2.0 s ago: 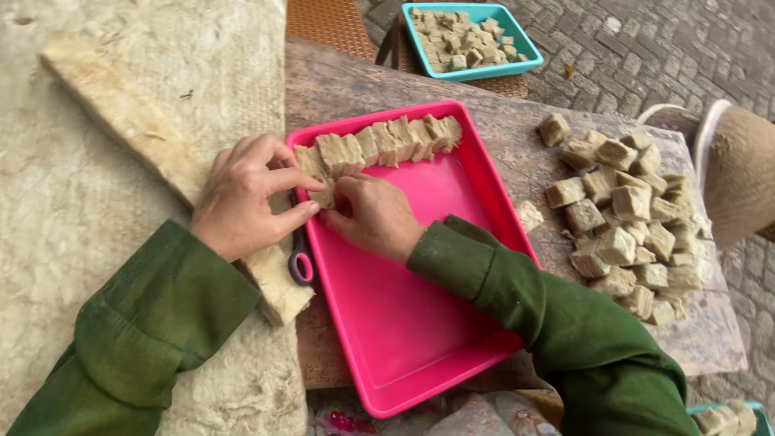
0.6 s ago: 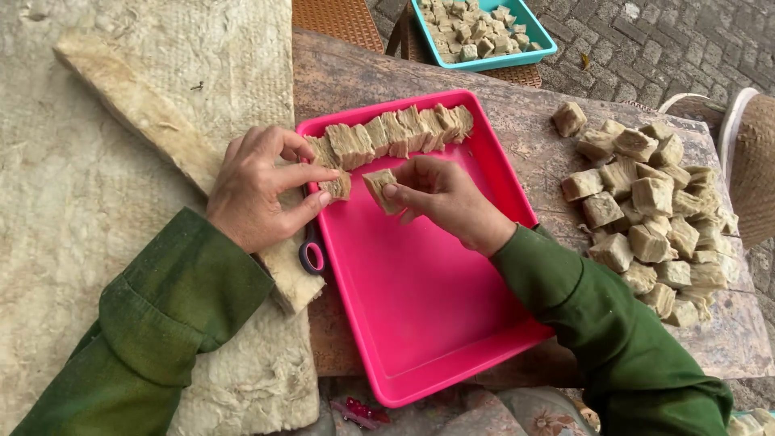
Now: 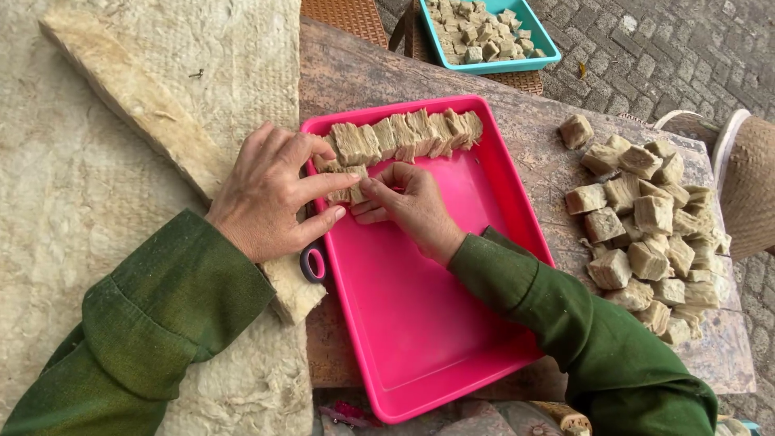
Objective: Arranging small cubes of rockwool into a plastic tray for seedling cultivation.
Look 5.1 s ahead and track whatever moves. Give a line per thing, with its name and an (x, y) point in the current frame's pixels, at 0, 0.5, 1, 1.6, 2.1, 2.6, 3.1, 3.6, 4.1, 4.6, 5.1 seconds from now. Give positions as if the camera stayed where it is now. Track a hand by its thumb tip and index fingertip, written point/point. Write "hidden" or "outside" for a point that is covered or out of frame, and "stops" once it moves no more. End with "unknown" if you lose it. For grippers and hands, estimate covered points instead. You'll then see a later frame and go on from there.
beige rockwool cube: (576, 131) (567, 106) (578, 109) (381, 179) (377, 181) (369, 176) (371, 186) (371, 186) (371, 186) (371, 186) hidden
beige rockwool cube: (639, 161) (639, 161) (639, 161) (639, 161) (639, 161) (639, 161) (653, 136) (667, 109) (611, 102) (389, 177) (382, 173)
left hand: (337, 211)/(348, 181) (331, 216)/(338, 190) (340, 212)/(348, 189) (338, 216)/(349, 191) (337, 214)/(345, 190) (354, 250)/(365, 201) (346, 248)/(366, 203) (350, 252)/(364, 203) (350, 251)/(373, 205) (349, 247)/(369, 203) (365, 250)/(391, 202)
right hand: (368, 178)/(368, 187) (551, 103)/(560, 96) (570, 124)/(564, 122) (385, 205)/(392, 191) (394, 192)/(387, 185) (383, 193)/(388, 184) (559, 109)/(572, 99) (635, 133)/(646, 128) (624, 116)/(640, 93) (404, 181)/(408, 171) (397, 181)/(400, 172)

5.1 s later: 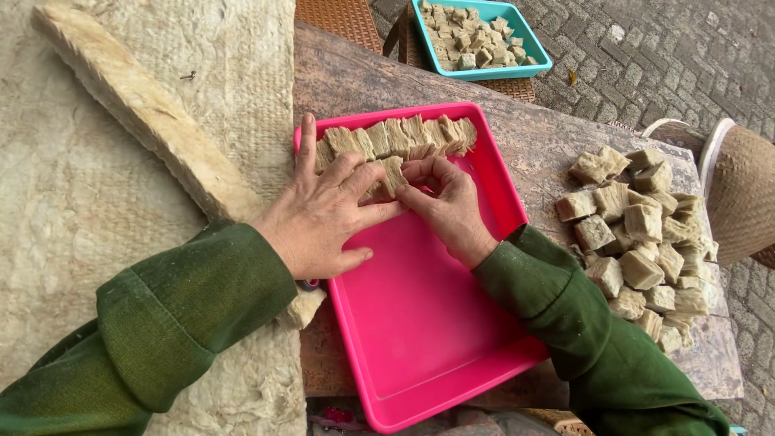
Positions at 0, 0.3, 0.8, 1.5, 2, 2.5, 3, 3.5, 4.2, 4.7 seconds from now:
beige rockwool cube: (575, 205) (575, 205) (570, 198) (518, 189) (532, 160) (438, 175) (413, 172) (401, 170) (409, 173) (409, 173)
beige rockwool cube: (589, 167) (589, 167) (589, 167) (589, 167) (589, 167) (589, 167) (589, 167) (589, 167) (597, 159) (436, 166)
left hand: (370, 254)/(397, 206) (367, 250)/(380, 200) (367, 252)/(380, 201) (368, 252)/(380, 203) (370, 252)/(383, 200) (370, 251)/(388, 198) (369, 253)/(387, 200) (367, 250)/(396, 195) stops
right hand: (402, 185)/(405, 175) (399, 192)/(402, 180) (566, 207)/(574, 187) (502, 198)/(521, 190) (532, 169)/(534, 164) (437, 189)/(443, 166) (414, 168)/(423, 174) (408, 168)/(409, 170) (598, 168)/(610, 159) (442, 179)/(453, 174)

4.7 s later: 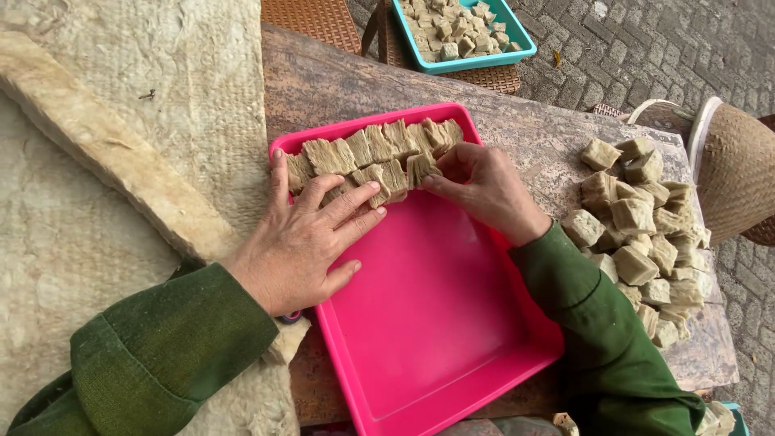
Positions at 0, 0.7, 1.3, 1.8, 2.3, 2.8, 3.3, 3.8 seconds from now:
beige rockwool cube: (582, 228) (582, 228) (590, 202) (597, 179) (448, 175) (434, 173) (439, 177) (432, 171)
left hand: (357, 266)/(381, 208) (355, 266)/(368, 213) (354, 268)/(373, 212) (353, 269)/(373, 214) (353, 269)/(373, 214) (353, 267)/(370, 216) (394, 264)/(421, 206) (409, 256)/(429, 188)
right hand: (428, 182)/(439, 176) (433, 179)/(436, 175) (533, 182)/(537, 152) (580, 192)/(596, 160) (443, 183)/(461, 160) (443, 174)/(448, 162) (443, 171)/(447, 166) (436, 172)/(437, 165)

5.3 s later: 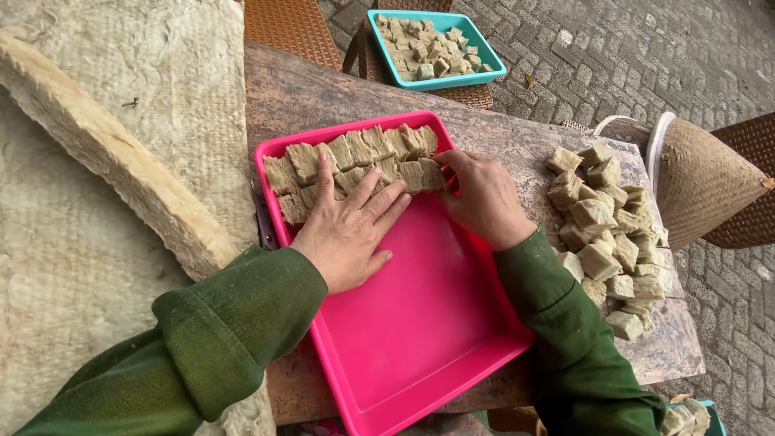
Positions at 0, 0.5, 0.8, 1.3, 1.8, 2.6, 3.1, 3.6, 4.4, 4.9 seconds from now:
beige rockwool cube: (426, 174) (444, 168) stops
beige rockwool cube: (591, 214) (591, 214) (591, 214) (597, 207) (604, 200) (463, 160) (458, 171) stops
ragged rockwool piece: hidden hidden hidden hidden hidden hidden hidden (495, 195) (533, 199) hidden
left hand: (389, 253)/(406, 193) (387, 254)/(410, 203) (398, 250)/(432, 193) (405, 244)/(424, 190) (404, 245)/(420, 193) (408, 244)/(421, 192) (409, 245)/(425, 193) (415, 249)/(438, 191) outside (510, 419)/(494, 343)
right hand: (440, 186)/(437, 162) (436, 184)/(440, 155) (443, 180)/(441, 159) (534, 173)/(555, 147) (597, 205)/(618, 212) (456, 167)/(470, 164) (448, 177)/(457, 172) (521, 190)/(515, 171) (526, 207)/(539, 192) (409, 328)/(406, 300)

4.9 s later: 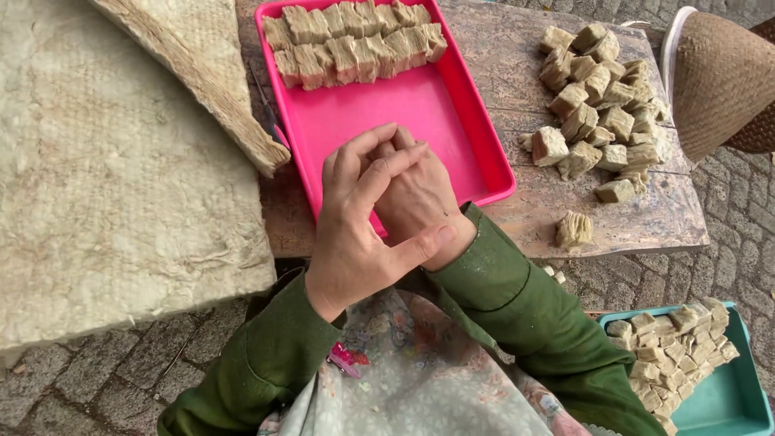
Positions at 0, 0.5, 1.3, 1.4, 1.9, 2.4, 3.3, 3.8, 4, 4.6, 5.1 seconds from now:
ragged rockwool piece: hidden hidden hidden hidden (381, 156) (305, 122) (287, 115) (282, 125) (295, 127) (303, 141) (293, 129)
beige rockwool cube: (574, 229) (574, 229) (574, 229) (574, 229) (574, 229) (574, 229) (574, 229) (574, 229) (574, 229) (566, 224) (333, 125)
left hand: (449, 231)/(426, 152) (434, 229)/(421, 191) (438, 218)/(439, 214) (428, 207)/(425, 205) (162, 328)/(158, 308) (248, 152)/(243, 140) (275, 124)/(267, 119) (278, 142)/(280, 125) (274, 159)/(276, 140) (290, 168)/(294, 148) (291, 163)/(293, 143)
right hand: (377, 197)/(373, 168) (368, 217)/(347, 188) (364, 224)/(348, 203) (362, 222)/(345, 207) (370, 169)/(361, 146) (303, 143)/(311, 114) (302, 134)/(307, 121) (276, 138)/(288, 125) (307, 170)/(307, 146) (547, 237)/(559, 218) (329, 145)/(344, 119)

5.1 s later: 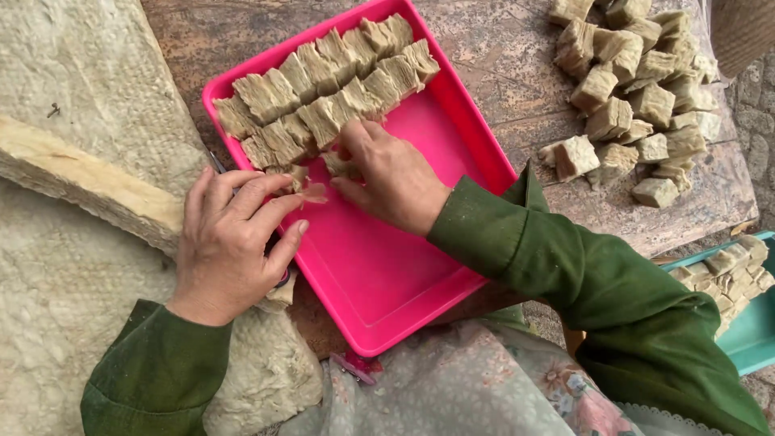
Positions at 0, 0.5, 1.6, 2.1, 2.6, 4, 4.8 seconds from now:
beige rockwool cube: (320, 122) (320, 122) (296, 141) stops
beige rockwool cube: (343, 111) (343, 111) (326, 112) (337, 117) (335, 121) (335, 121) (357, 129)
beige rockwool cube: (361, 99) (361, 99) (344, 143) (356, 150) (349, 192) (358, 157) (374, 184)
ragged rockwool piece: (294, 183) (275, 185) hidden hidden hidden hidden hidden
beige rockwool cube: (340, 163) (303, 170) (276, 184) stops
left hand: (303, 225)/(298, 200) (303, 233)/(303, 202) (294, 247)/(295, 207) (312, 245)/(313, 200) (313, 243)/(311, 193) (321, 259)/(323, 194) (324, 264)/(331, 204)
right hand: (339, 186)/(350, 149) (419, 124)/(416, 111) (361, 167)/(338, 121) (384, 149)/(369, 101) (364, 210)/(342, 174) (357, 159)/(355, 112) (363, 135)/(376, 119)

